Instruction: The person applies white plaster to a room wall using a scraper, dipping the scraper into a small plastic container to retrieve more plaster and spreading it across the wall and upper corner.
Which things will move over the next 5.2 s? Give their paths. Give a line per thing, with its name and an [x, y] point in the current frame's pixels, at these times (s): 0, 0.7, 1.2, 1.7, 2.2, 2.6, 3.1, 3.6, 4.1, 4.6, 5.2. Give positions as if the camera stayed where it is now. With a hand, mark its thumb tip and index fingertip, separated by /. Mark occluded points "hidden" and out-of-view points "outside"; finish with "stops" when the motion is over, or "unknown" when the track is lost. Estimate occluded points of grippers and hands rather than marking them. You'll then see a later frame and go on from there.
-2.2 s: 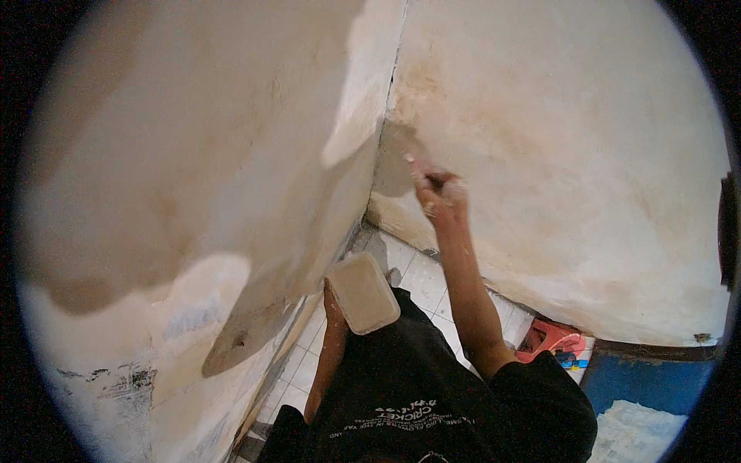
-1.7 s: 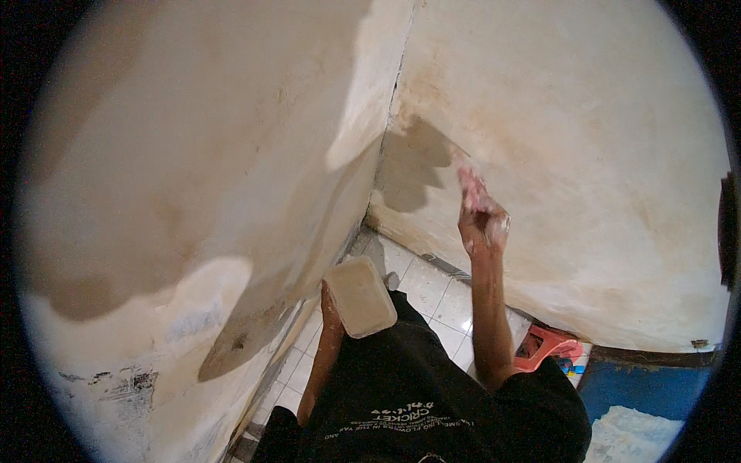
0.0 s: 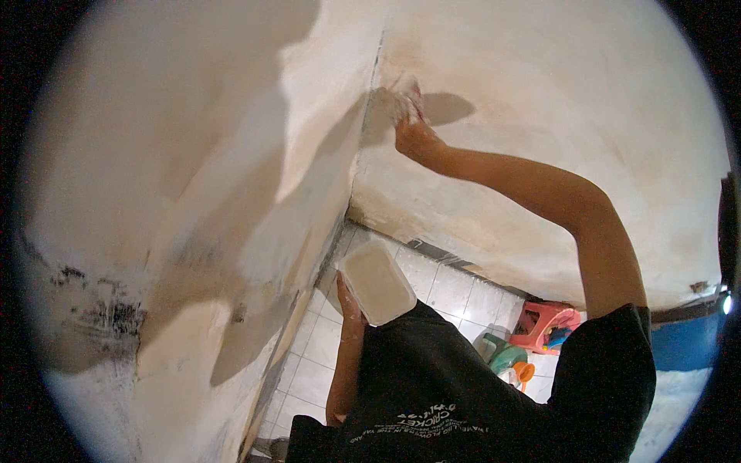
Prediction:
red plaster scraper: [408, 98] [442, 156] [425, 138] [394, 131] [477, 185] [443, 195] [407, 145] [510, 218] [509, 268] [398, 177] [506, 178]
white plastic plaster container: hidden hidden hidden hidden hidden hidden [382, 304] [409, 327] [411, 345] [370, 322] [359, 299]
right hand: [411, 140]/[405, 125] [440, 185]/[436, 172] [431, 163]/[425, 155] [391, 171]/[391, 166] [473, 216]/[473, 211] [449, 231]/[447, 227] [415, 168]/[410, 163] [506, 244]/[507, 241] [519, 266]/[513, 257] [404, 182]/[403, 174] [504, 195]/[504, 182]

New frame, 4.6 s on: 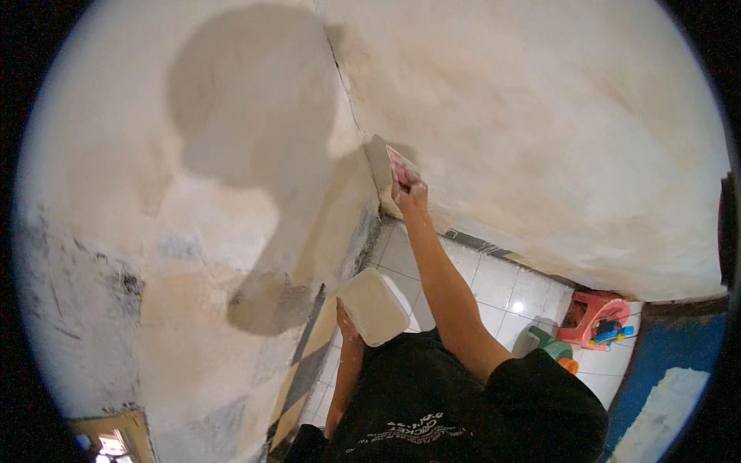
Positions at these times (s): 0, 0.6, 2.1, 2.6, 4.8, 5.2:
red plaster scraper: [402, 167] [502, 153] [511, 240] [537, 217] [630, 236] [558, 219]
white plastic plaster container: [374, 307] [365, 285] [429, 304] [443, 304] [435, 303] [435, 307]
left hand: [339, 299]/[355, 287] [328, 267]/[347, 262] [408, 285]/[421, 279] [422, 288]/[436, 280] [410, 291]/[425, 281] [407, 293]/[421, 283]
right hand: [408, 170]/[406, 163] [501, 171]/[502, 157] [525, 237]/[518, 233] [547, 218]/[542, 212] [621, 256]/[623, 245] [562, 222]/[560, 215]

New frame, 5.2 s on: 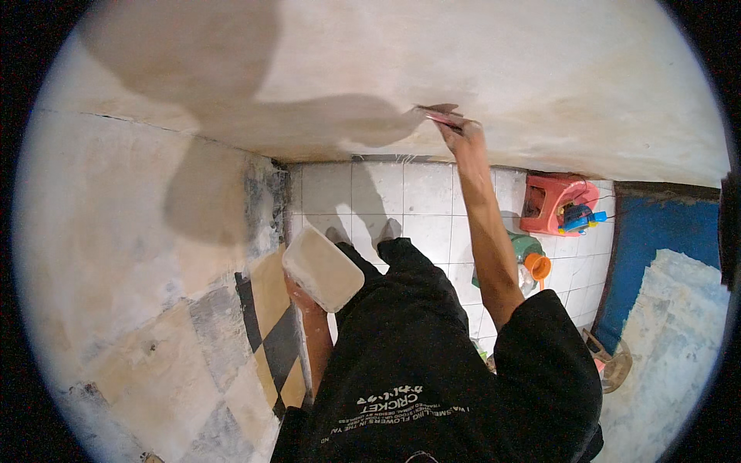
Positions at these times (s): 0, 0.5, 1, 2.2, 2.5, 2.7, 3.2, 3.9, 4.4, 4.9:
red plaster scraper: [445, 119] [424, 133] [424, 155] [463, 229] [427, 269] [414, 285] [421, 303] [493, 272] [510, 236] [502, 205]
white plastic plaster container: [323, 269] [325, 268] [328, 272] [390, 238] [402, 264] [406, 279] [421, 295] [470, 261] [490, 222] [462, 204]
left hand: [286, 267]/[301, 248] [286, 273]/[301, 255] [293, 271]/[307, 254] [341, 220]/[371, 200] [355, 244]/[391, 226] [361, 259]/[398, 244] [384, 271]/[421, 263] [443, 237]/[464, 231] [467, 212]/[479, 204] [436, 199]/[444, 190]
right hand: [451, 122]/[449, 113] [427, 130]/[416, 127] [432, 157]/[432, 145] [484, 231]/[485, 221] [439, 267]/[444, 254] [427, 285]/[435, 274] [435, 304]/[440, 293] [505, 274]/[504, 273] [524, 241]/[518, 237] [514, 213]/[510, 208]

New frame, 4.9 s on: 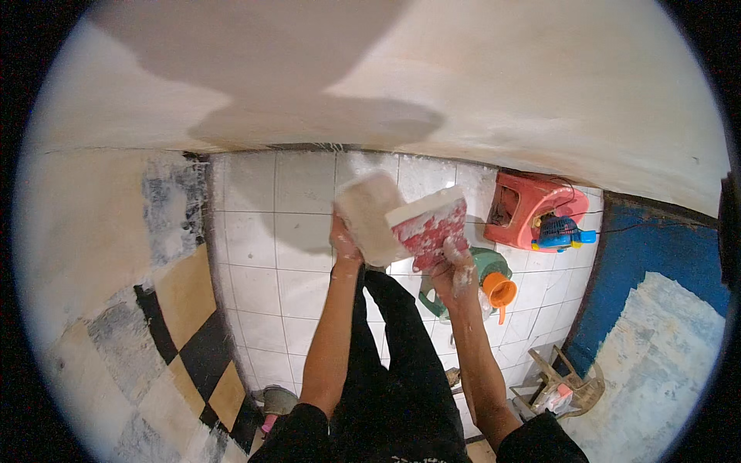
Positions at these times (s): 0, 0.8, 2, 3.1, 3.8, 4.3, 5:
red plaster scraper: [430, 227] [430, 160] [428, 154] [386, 153] [371, 167] [405, 175] [430, 163]
white plastic plaster container: [374, 218] [358, 257] [369, 258] [355, 251] [350, 242] [354, 240] [368, 250]
left hand: [331, 211]/[350, 196] [324, 249]/[337, 240] [340, 249]/[355, 239] [320, 250]/[331, 240] [323, 239]/[338, 226] [327, 235]/[345, 221] [337, 243]/[350, 234]
right hand: [448, 243]/[444, 232] [437, 167]/[437, 158] [436, 166]/[438, 158] [389, 157]/[387, 150] [382, 163]/[378, 157] [414, 174]/[411, 168] [440, 159]/[435, 155]

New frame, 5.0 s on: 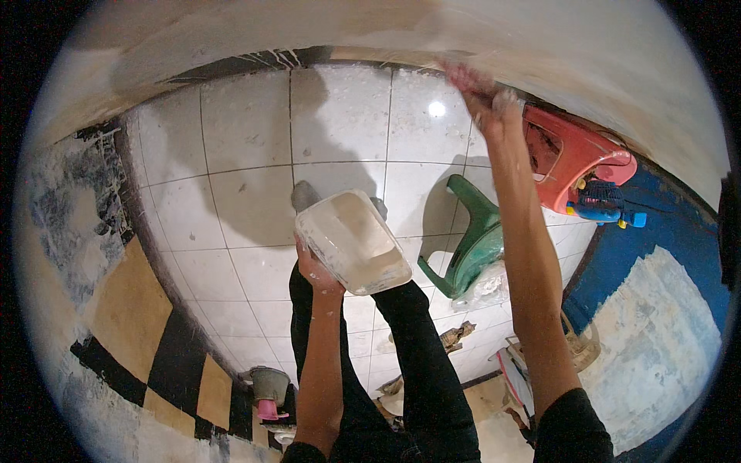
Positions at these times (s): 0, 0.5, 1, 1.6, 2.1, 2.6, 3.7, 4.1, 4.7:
red plaster scraper: [470, 81] [511, 109] [519, 94] [559, 92] [511, 84] [549, 151] [507, 112] [594, 137] [524, 113]
white plastic plaster container: [353, 242] [365, 246] [366, 246] [373, 246] [373, 244] [374, 245] [365, 249] [366, 248] [359, 251]
left hand: [296, 236]/[318, 211] [304, 239]/[322, 214] [312, 236]/[332, 217] [321, 232]/[342, 215] [322, 229]/[345, 211] [325, 226]/[347, 208] [313, 236]/[329, 217] [307, 234]/[327, 217] [307, 237]/[328, 220]
right hand: [491, 76]/[479, 67] [530, 113]/[520, 96] [531, 116]/[529, 101] [579, 108]/[572, 93] [529, 77]/[514, 71] [564, 176]/[565, 160] [512, 109]/[505, 103] [597, 145]/[592, 125] [543, 105]/[534, 94]

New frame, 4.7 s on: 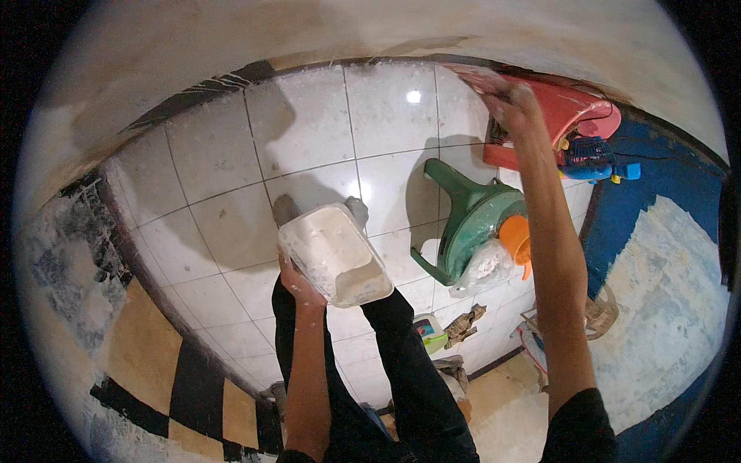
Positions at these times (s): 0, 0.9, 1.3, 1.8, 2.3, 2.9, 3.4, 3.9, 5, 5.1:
red plaster scraper: [479, 79] [504, 54] [508, 40] [499, 68] [474, 75] [533, 80] [388, 79] [445, 52] [493, 63] [485, 59]
white plastic plaster container: [335, 255] [342, 251] [356, 242] [331, 256] [326, 258] [327, 258] [313, 264] [318, 266] [321, 262] [322, 262]
left hand: [279, 249]/[299, 229] [291, 238]/[312, 217] [282, 241]/[304, 218] [272, 247]/[292, 227] [271, 250]/[291, 228] [271, 250]/[290, 228] [261, 257]/[281, 236] [260, 267]/[275, 245] unknown
right hand: [498, 65]/[486, 57] [522, 64]/[510, 56] [462, 42]/[458, 35] [485, 67]/[483, 60] [466, 73]/[469, 67] [510, 76]/[522, 74] [387, 100]/[385, 91] [421, 58]/[427, 52] [501, 57]/[490, 51] [491, 54]/[481, 49]

